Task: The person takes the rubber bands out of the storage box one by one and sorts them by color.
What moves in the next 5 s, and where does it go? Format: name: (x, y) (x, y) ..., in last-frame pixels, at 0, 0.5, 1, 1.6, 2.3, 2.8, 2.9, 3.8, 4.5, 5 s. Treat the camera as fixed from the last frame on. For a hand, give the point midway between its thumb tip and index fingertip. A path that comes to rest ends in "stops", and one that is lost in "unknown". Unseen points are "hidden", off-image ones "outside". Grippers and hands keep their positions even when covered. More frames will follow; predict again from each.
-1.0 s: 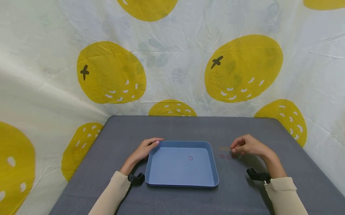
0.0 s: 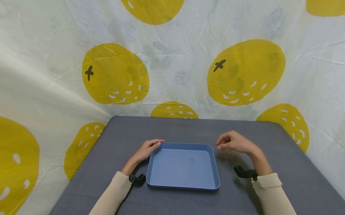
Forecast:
small red rubber band: (192, 161) (192, 161) (192, 161) (192, 161) (192, 161) (192, 160) (192, 160) (193, 156) (195, 149) (198, 147)
right hand: (221, 148) (210, 145) (199, 148) (194, 155) (197, 160) (197, 161) (197, 161) (197, 156) (199, 149) (202, 147)

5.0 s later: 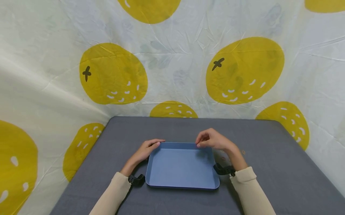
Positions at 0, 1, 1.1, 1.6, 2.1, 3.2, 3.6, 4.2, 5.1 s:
small red rubber band: (197, 146) (223, 147) (226, 148) (234, 152) (242, 157) (241, 159) stops
right hand: (201, 146) (227, 148) (230, 148) (239, 153) (247, 158) (247, 159) (247, 158) (245, 157) (244, 156)

